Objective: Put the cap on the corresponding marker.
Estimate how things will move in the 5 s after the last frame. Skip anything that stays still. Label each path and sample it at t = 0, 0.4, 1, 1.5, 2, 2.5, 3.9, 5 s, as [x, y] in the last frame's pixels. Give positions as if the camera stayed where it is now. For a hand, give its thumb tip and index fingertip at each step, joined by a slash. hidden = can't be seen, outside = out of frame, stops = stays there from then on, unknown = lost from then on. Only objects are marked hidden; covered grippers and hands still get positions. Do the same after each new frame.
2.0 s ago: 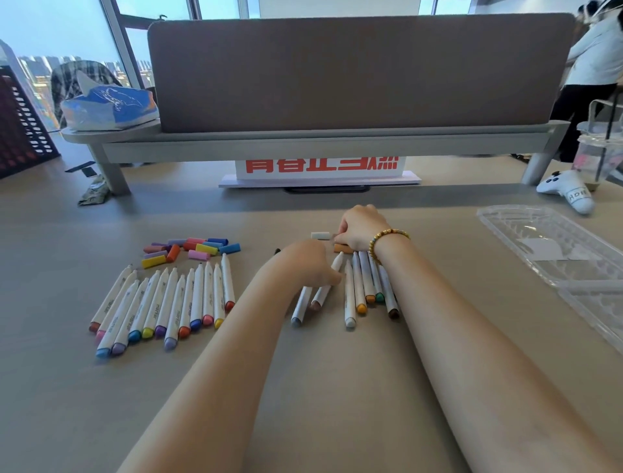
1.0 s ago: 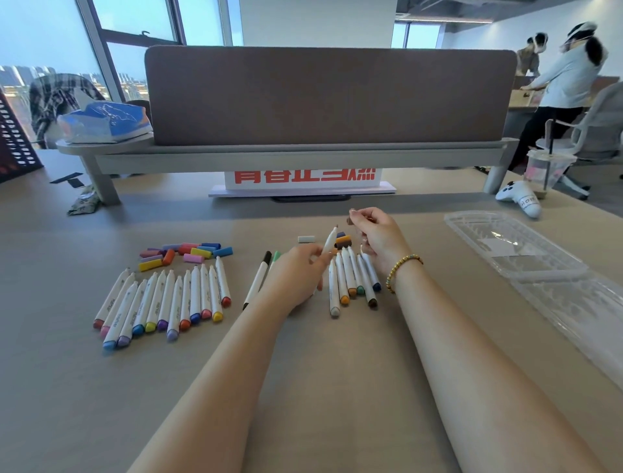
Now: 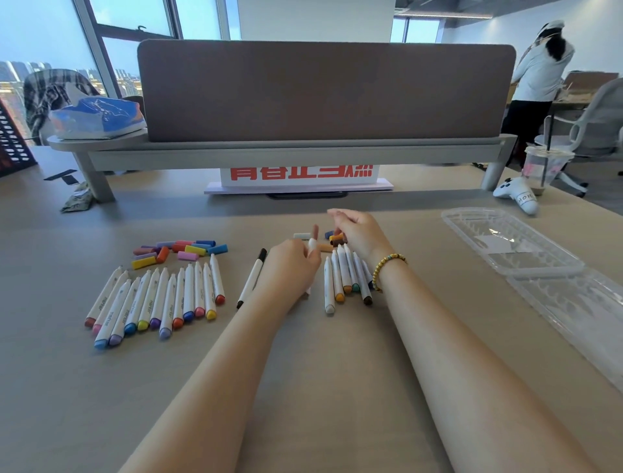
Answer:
white marker with light gray end: [329, 285] [329, 285] [312, 284] [320, 261] [328, 264] [326, 256] [308, 305] [308, 305]
light gray marker cap: [302, 236] [302, 236] [324, 226] [345, 218] [348, 228] [333, 230] hidden hidden
white marker with yellow-orange end: [337, 276] [337, 276] [337, 276] [337, 276] [337, 276] [337, 276] [328, 290] [327, 264]
yellow-orange marker cap: [337, 238] [337, 238] [337, 238] [337, 238] [337, 238] [337, 238] [337, 238] [356, 227]
left hand: [312, 242]/[307, 262] [320, 256]/[314, 257] [317, 270]/[305, 276] [322, 248]/[316, 259] [332, 252]/[326, 264] [328, 246]/[324, 261] [332, 272]/[326, 274] [329, 265]/[320, 273]
right hand: [337, 209]/[326, 210] [354, 225]/[343, 220] [293, 231]/[297, 231] [348, 210]/[341, 204] [354, 218]/[346, 220] [338, 223]/[327, 223] [352, 224]/[341, 222] [355, 227]/[350, 225]

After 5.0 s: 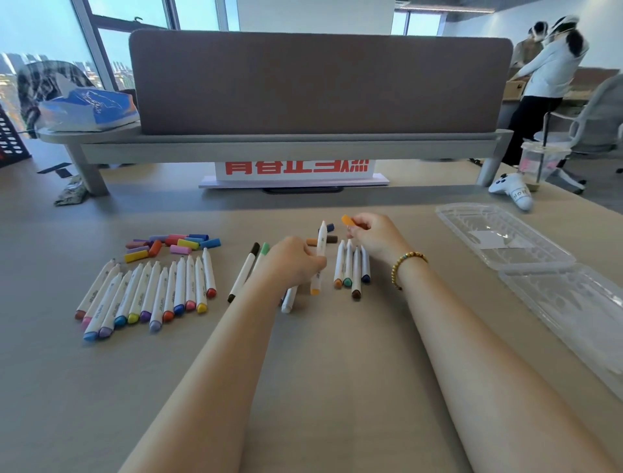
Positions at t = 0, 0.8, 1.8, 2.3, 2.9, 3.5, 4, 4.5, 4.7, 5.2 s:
white marker with yellow-orange end: [319, 258] [317, 282] [331, 251] [332, 254] [332, 259] [334, 259] [326, 260] [325, 263] [322, 248] hidden
yellow-orange marker cap: [348, 221] [334, 233] [343, 230] stops
ochre marker cap: [311, 242] [311, 242] [356, 215] [361, 223] [345, 224] [342, 226] [338, 226] [347, 221] [365, 219] [360, 224]
left hand: [321, 259]/[312, 267] [318, 279]/[305, 278] [333, 247]/[337, 255] [334, 240]/[344, 258] [338, 242]/[344, 264] [336, 248]/[346, 265] [337, 238]/[329, 267] [342, 243]/[328, 274] [328, 225]/[323, 254] [340, 249]/[330, 244]
right hand: [348, 222]/[343, 220] [338, 226]/[336, 229] [360, 211]/[353, 205] [362, 208]/[352, 217] [344, 205]/[333, 220] [345, 214]/[327, 226] [334, 208]/[332, 227] [345, 201]/[347, 219] [365, 202]/[360, 219] [362, 205]/[355, 222]

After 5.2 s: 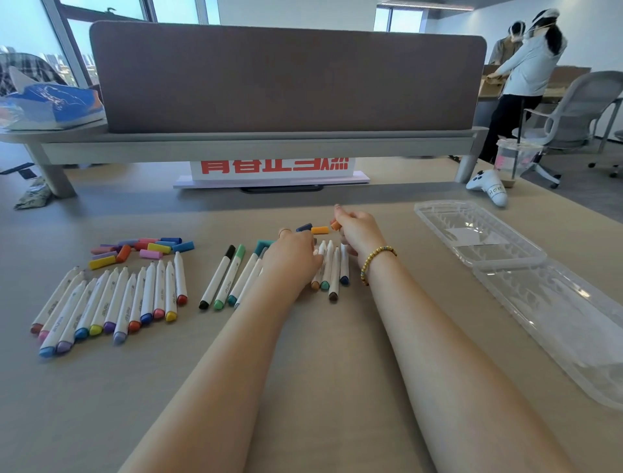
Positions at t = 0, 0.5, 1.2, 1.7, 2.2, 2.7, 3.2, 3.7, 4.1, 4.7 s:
white marker with yellow-orange end: hidden hidden hidden hidden [292, 277] [291, 245] [297, 245] [308, 243] stops
yellow-orange marker cap: [320, 230] [320, 230] [320, 230] [320, 230] [320, 230] [315, 230] [319, 213] [336, 214] [339, 223] [336, 212]
white marker with ochre end: [318, 267] [325, 259] [322, 254] [313, 254] [322, 263] [315, 281] stops
ochre marker cap: [336, 224] [340, 223] [341, 223] [326, 227] [335, 234] [324, 254] stops
left hand: [317, 250]/[308, 245] [317, 259]/[310, 246] [326, 249]/[327, 254] [317, 238]/[327, 261] [295, 248]/[289, 259] [294, 240]/[287, 246] [300, 235]/[298, 243] [314, 235]/[313, 241] [305, 235]/[307, 245] [307, 237]/[311, 243]
right hand: [339, 205]/[331, 223] [344, 202]/[335, 221] [346, 204]/[337, 218] [330, 211]/[319, 223] [338, 218]/[327, 231] [325, 221]/[319, 215] [323, 209]/[319, 211] [343, 206]/[332, 213] [347, 206]/[338, 213] [341, 206]/[331, 209]

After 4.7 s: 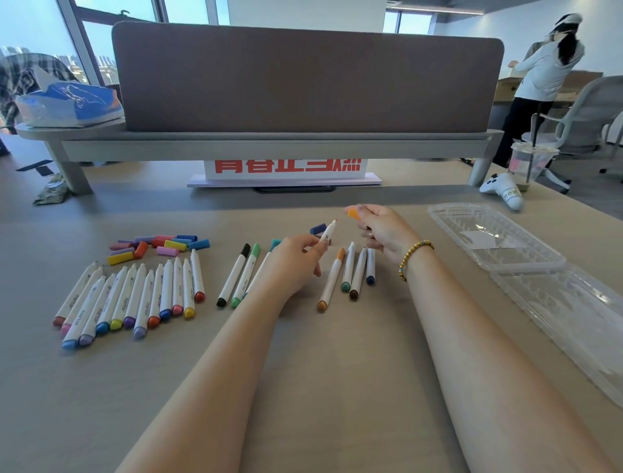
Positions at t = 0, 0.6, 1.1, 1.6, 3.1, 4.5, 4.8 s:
white marker with yellow-orange end: [321, 244] [327, 249] [324, 262] [313, 269] [313, 276] stops
yellow-orange marker cap: [352, 212] [348, 222] [337, 230] [315, 243] [317, 249] stops
white marker with dark brown end: [358, 273] [358, 273] [358, 273] [358, 277] [380, 240] [349, 244] [347, 243]
dark brown marker cap: [323, 239] [323, 239] [323, 239] [323, 239] [302, 229] [314, 230] [315, 231]
left hand: [324, 237]/[327, 243] [332, 239]/[334, 253] [331, 245]/[333, 262] [305, 243]/[303, 235] [305, 237]/[306, 228] [304, 224]/[318, 231] [308, 219]/[314, 216]
right hand: [357, 207]/[346, 209] [349, 203]/[339, 218] [339, 214]/[327, 221] [358, 244]/[367, 248] [368, 227]/[364, 229] [341, 240]/[331, 234] [336, 239]/[333, 235]

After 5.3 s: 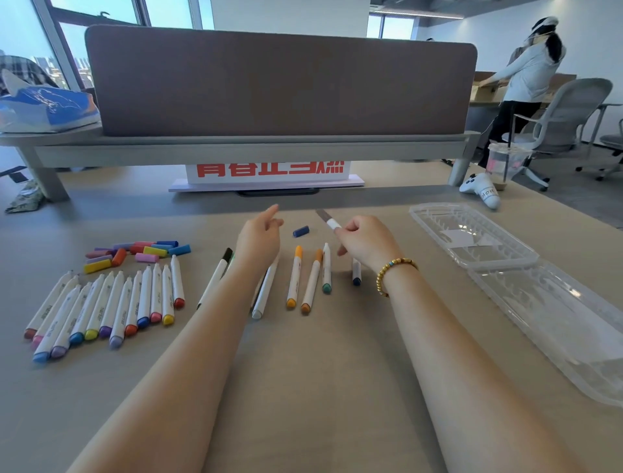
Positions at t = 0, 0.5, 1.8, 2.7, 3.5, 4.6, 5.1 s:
white marker with dark brown end: [342, 234] [342, 279] stops
dark brown marker cap: [323, 215] [332, 247] stops
white marker with navy end: [356, 270] [356, 270] [312, 241] [314, 240] [324, 234] hidden hidden
navy marker cap: [301, 232] [301, 232] [264, 239] [286, 237] [298, 232] [334, 242] [334, 242]
white marker with teal end: [327, 268] [327, 268] [327, 268] [327, 268] [327, 268] [322, 259] [317, 246]
teal marker cap: hidden hidden hidden hidden hidden [266, 247] [256, 225]
left hand: [272, 218]/[274, 200] [276, 237]/[285, 232] [264, 242]/[271, 231] [281, 230]/[287, 228] [288, 221]/[295, 229] [257, 241]/[266, 236] [252, 231]/[252, 221]
right hand: [335, 226]/[337, 237] [361, 241]/[362, 257] [316, 238]/[308, 240] [319, 237]/[312, 232] [329, 229]/[321, 230] [317, 253]/[330, 251] [312, 242]/[327, 253]

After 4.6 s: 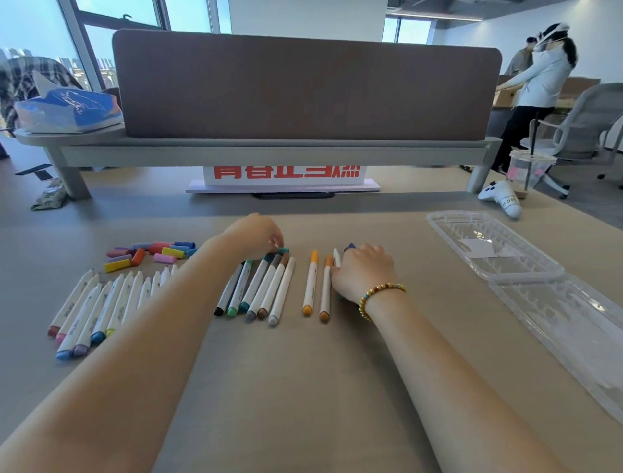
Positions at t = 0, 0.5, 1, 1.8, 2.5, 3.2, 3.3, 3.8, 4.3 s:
white marker with ochre end: [326, 291] [326, 291] [326, 291] [326, 291] [326, 291] [320, 278] [319, 276] [321, 287] [321, 287]
white marker with teal end: [339, 266] [334, 253] [304, 249] [314, 245] [327, 245] [323, 267] [324, 270] [330, 281] [330, 281]
teal marker cap: [281, 251] [272, 228] [269, 244] [286, 243] [306, 232] [319, 253] stops
left hand: [273, 244]/[282, 240] [269, 235]/[268, 225] [261, 247]/[268, 236] [281, 244]/[285, 243] [260, 229]/[261, 219] [257, 268]/[254, 268] [262, 264]/[257, 267] [140, 255]/[151, 256] [138, 244]/[135, 247]
right hand: [333, 260]/[346, 257] [329, 248]/[343, 260] [318, 245]/[311, 247] [325, 239]/[316, 240] [332, 238]/[336, 248] [329, 265]/[331, 265] [330, 262]/[333, 262] [225, 255]/[224, 263] [189, 263]/[203, 264]

